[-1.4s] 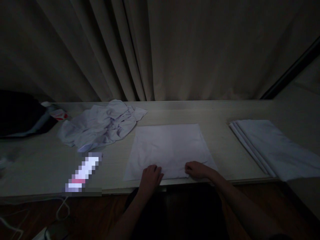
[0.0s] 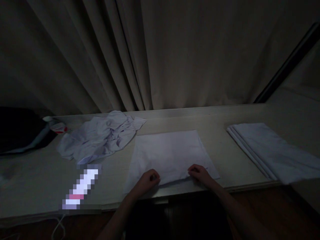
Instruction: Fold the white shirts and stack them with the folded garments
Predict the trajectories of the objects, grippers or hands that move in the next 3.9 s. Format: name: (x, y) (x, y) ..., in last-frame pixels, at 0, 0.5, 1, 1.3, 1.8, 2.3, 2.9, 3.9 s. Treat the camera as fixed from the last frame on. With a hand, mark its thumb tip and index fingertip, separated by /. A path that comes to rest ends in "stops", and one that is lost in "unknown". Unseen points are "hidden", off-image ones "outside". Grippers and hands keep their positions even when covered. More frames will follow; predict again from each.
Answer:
left hand: (158, 178)/(158, 178) (158, 176)/(158, 177) (158, 174)/(158, 176) (161, 177)/(161, 178) (160, 187)/(162, 181) (156, 187)/(159, 183) (156, 186)/(158, 185) (160, 186)/(161, 184)
right hand: (189, 172)/(189, 173) (188, 173)/(187, 173) (189, 170)/(188, 170) (187, 176)/(187, 175) (188, 182)/(187, 180) (191, 180)/(187, 178) (190, 180)/(188, 179) (190, 179)/(189, 180)

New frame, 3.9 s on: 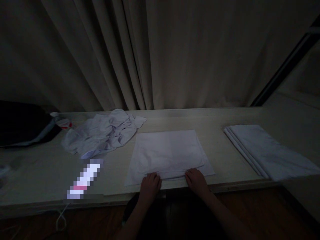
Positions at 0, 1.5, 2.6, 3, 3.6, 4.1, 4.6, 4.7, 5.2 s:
left hand: (159, 180)/(159, 179) (138, 161)/(135, 165) (140, 162)/(137, 165) (139, 148)/(136, 153) (140, 140)/(139, 144) (150, 151)/(146, 144) (139, 155)/(133, 150) (131, 163)/(127, 163) (127, 179)/(126, 186)
right hand: (187, 175)/(186, 176) (199, 150)/(202, 154) (198, 147)/(200, 149) (197, 141)/(199, 144) (194, 137)/(195, 140) (191, 146)/(192, 140) (199, 149)/(201, 144) (206, 154)/(208, 152) (214, 171)/(216, 175)

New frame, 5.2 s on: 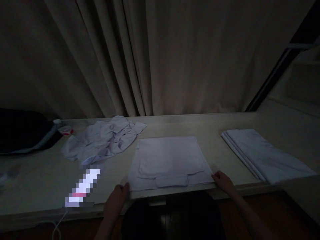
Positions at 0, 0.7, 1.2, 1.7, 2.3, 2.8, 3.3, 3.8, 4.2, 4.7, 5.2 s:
partly folded white shirt: (169, 162) (171, 167) (169, 168) (170, 168) (169, 167) (168, 169) (167, 166) (167, 169) (171, 172) (168, 167) (153, 172)
left hand: (128, 185)/(126, 191) (127, 191)/(125, 194) (127, 184)/(126, 189) (139, 147)/(138, 150) (140, 147)/(139, 148) (171, 167)/(171, 167) (218, 188)/(215, 180) (218, 186)/(215, 178) (213, 184)/(213, 180) (181, 174)/(183, 165) (133, 192)/(136, 188)
right hand: (213, 175)/(215, 179) (212, 174)/(214, 178) (205, 165)/(208, 167) (204, 167)/(206, 168) (204, 166)/(206, 167) (206, 166)/(209, 169) (199, 139)/(199, 142) (195, 138)/(196, 139) (196, 137)/(197, 137) (180, 129)/(180, 129) (145, 137)/(146, 137)

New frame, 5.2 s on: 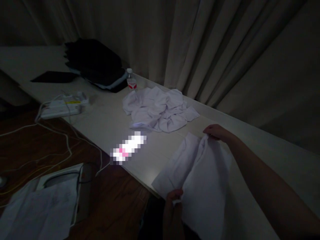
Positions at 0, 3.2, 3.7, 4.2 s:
partly folded white shirt: (200, 185) (182, 168) (183, 165) (189, 152)
right hand: (204, 132)/(206, 133) (187, 130)/(187, 128) (209, 143)/(206, 145) (208, 141)/(207, 144)

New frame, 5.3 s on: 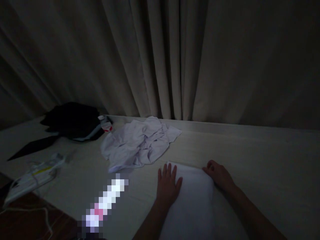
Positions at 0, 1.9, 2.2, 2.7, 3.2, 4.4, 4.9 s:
partly folded white shirt: (189, 205) outside outside (222, 232) (233, 234) outside (221, 229)
left hand: (181, 179)/(177, 167) outside (174, 226)/(174, 218) outside outside (201, 211)/(192, 188) (203, 195)/(191, 176)
right hand: (205, 169)/(209, 170) (221, 200)/(225, 182) (238, 201)/(244, 188) (241, 202)/(247, 186) (272, 237)/(281, 221) (246, 216)/(248, 197) (235, 203)/(236, 187)

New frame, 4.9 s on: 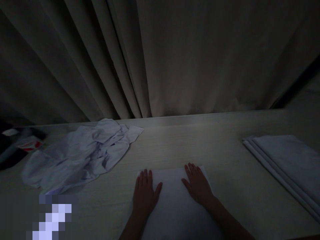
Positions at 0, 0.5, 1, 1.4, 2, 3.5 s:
partly folded white shirt: (174, 205) (173, 209) (173, 209) (170, 207) (173, 216) (174, 212)
left hand: (161, 184)/(150, 171) outside/(137, 226) outside/(133, 239) unknown
right hand: (183, 180)/(185, 166) (200, 213)/(199, 191) (201, 222)/(201, 195) (207, 235)/(202, 210) outside/(183, 230) (176, 190)/(176, 173)

